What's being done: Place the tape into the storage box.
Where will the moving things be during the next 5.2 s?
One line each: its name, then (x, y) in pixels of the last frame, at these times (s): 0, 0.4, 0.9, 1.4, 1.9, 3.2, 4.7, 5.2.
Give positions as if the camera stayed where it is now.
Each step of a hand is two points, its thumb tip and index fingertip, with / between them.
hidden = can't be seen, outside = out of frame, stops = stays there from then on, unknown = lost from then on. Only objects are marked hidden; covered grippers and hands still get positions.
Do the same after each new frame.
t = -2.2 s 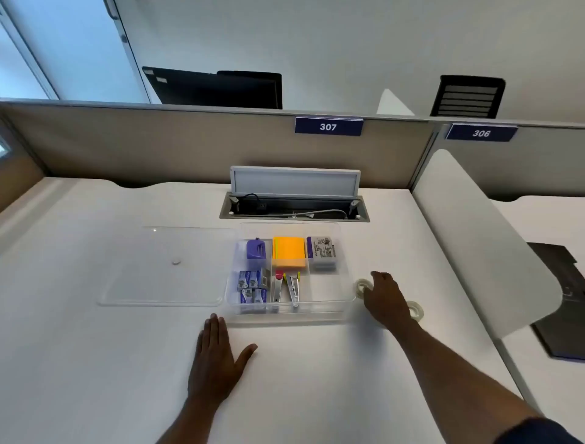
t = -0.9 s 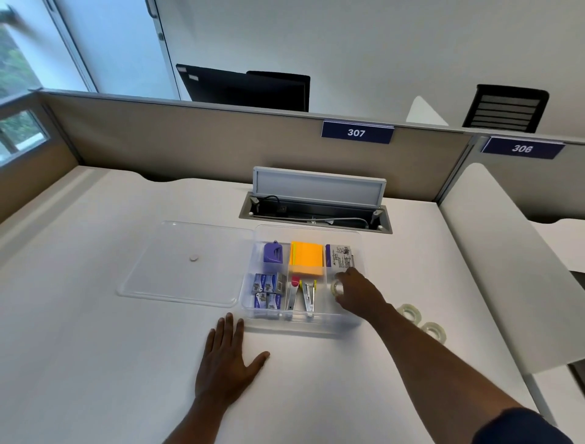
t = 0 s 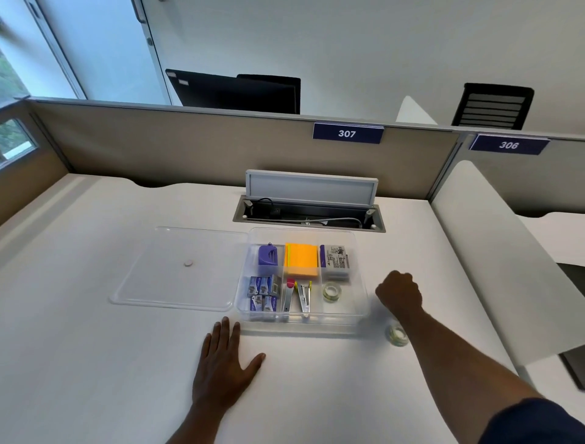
small clear tape roll: hidden hidden (381, 277) (335, 292) (332, 304) stops
small clear tape roll: (429, 328) (429, 328) (429, 328) (429, 328) (429, 328) (346, 281) (346, 293) (346, 293)
small clear tape roll: (398, 334) (398, 334) (398, 334) (398, 334) (398, 334) (398, 334) (397, 337) (370, 275)
right hand: (395, 299)/(394, 297) (394, 305)/(396, 304) (384, 281)/(387, 276) (334, 301)/(332, 288) (358, 272)/(358, 269) (346, 287)/(344, 270) (372, 329)/(400, 316) (369, 279)/(370, 265)

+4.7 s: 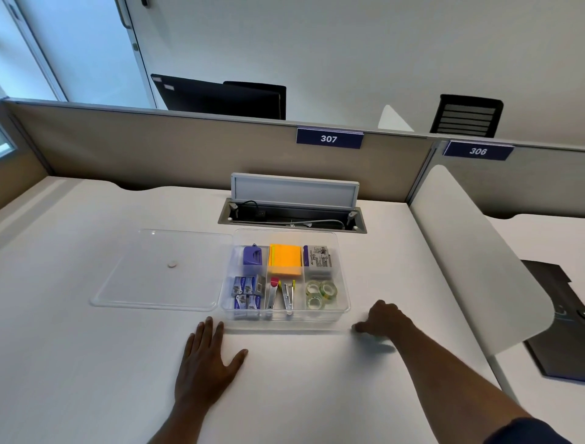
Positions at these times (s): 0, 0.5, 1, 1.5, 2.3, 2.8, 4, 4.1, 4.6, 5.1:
small clear tape roll: (376, 330) (349, 271) (322, 293) hidden hidden hidden hidden hidden hidden hidden
right hand: (353, 324)/(380, 311) (349, 276)/(350, 263) (323, 303)/(318, 286) (321, 285)/(319, 279) (320, 287)/(317, 281) (320, 291)/(320, 281) (310, 282)/(314, 275) (309, 283)/(313, 275) (318, 284)/(322, 277) (319, 301)/(319, 291)

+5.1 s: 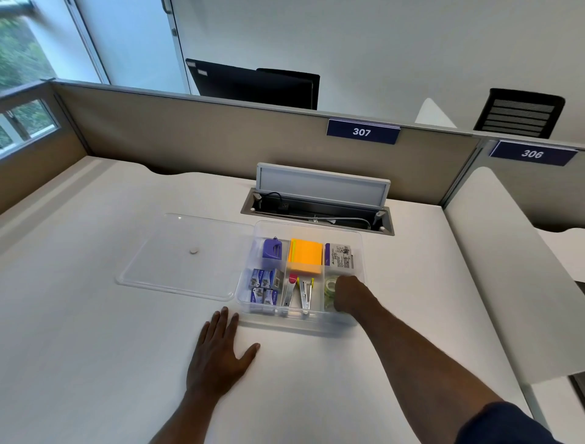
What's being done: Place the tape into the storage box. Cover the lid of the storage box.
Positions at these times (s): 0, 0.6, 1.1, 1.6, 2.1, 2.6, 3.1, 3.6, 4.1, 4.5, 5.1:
clear plastic box lid: (190, 255) (190, 255) (190, 255) (190, 255) (190, 255) (190, 255) (184, 253) (188, 253) (189, 255) (165, 205) (189, 185)
left hand: (256, 344)/(234, 312) (256, 345)/(235, 314) (256, 345)/(235, 312) (256, 344)/(234, 312) (255, 344)/(234, 312) (254, 341)/(234, 310) (180, 283)/(160, 298) (167, 273)/(172, 290) (167, 268)/(164, 275) (135, 225)/(127, 215) (179, 213)/(187, 197)
right hand: (338, 303)/(338, 293) (333, 299)/(338, 290) (331, 288)/(336, 284) (333, 292)/(336, 279) (329, 296)/(335, 280) (321, 258)/(323, 250) (234, 229)/(241, 227) (213, 217)/(222, 211) (224, 222)/(231, 219) (191, 197)/(198, 205) (238, 163)/(230, 168)

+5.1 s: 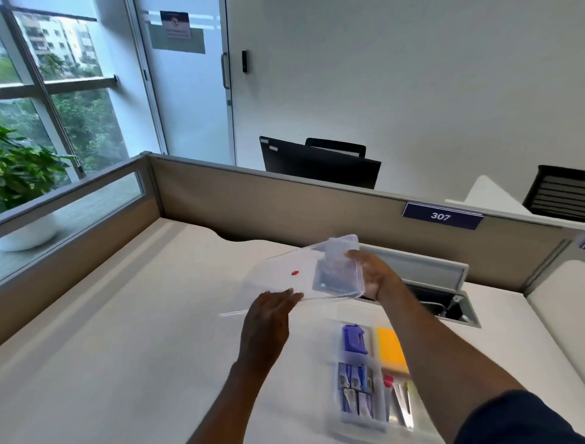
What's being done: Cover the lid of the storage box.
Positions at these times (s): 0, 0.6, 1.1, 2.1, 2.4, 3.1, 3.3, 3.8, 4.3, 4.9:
clear plastic box lid: (294, 276) (381, 354) (405, 378) (406, 376) (406, 375) (404, 370) stops
left hand: (289, 309)/(300, 293) (326, 346)/(310, 341) (338, 366)/(330, 356) (339, 361)/(333, 352) (339, 360)/(333, 352) (347, 347)/(330, 346) (351, 325)/(333, 323) (348, 331)/(339, 316) (346, 326)/(335, 309) (347, 325)/(336, 309)
right hand: (342, 255)/(333, 258) (435, 333)/(436, 344) (473, 375)/(473, 365) (473, 376)/(469, 365) (474, 378)/(470, 369) (472, 366)/(472, 373) (464, 354)/(470, 349) (453, 360)/(463, 341) (443, 349)/(454, 328) (449, 345)/(455, 329)

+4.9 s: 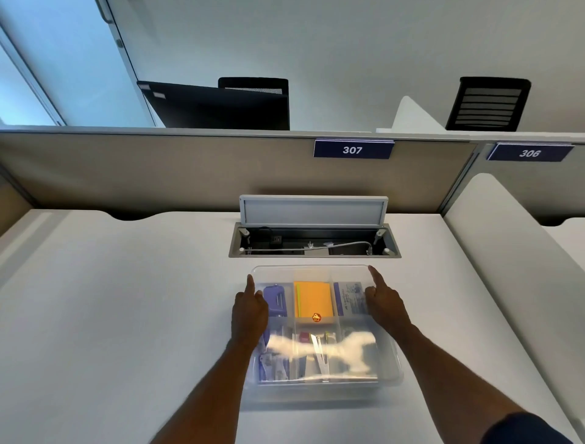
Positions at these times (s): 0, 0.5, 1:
left hand: (258, 291)/(247, 276) (240, 327)/(251, 349) (239, 331)/(247, 345)
right hand: (364, 285)/(370, 268) (386, 319)/(381, 342) (389, 330)/(380, 342)

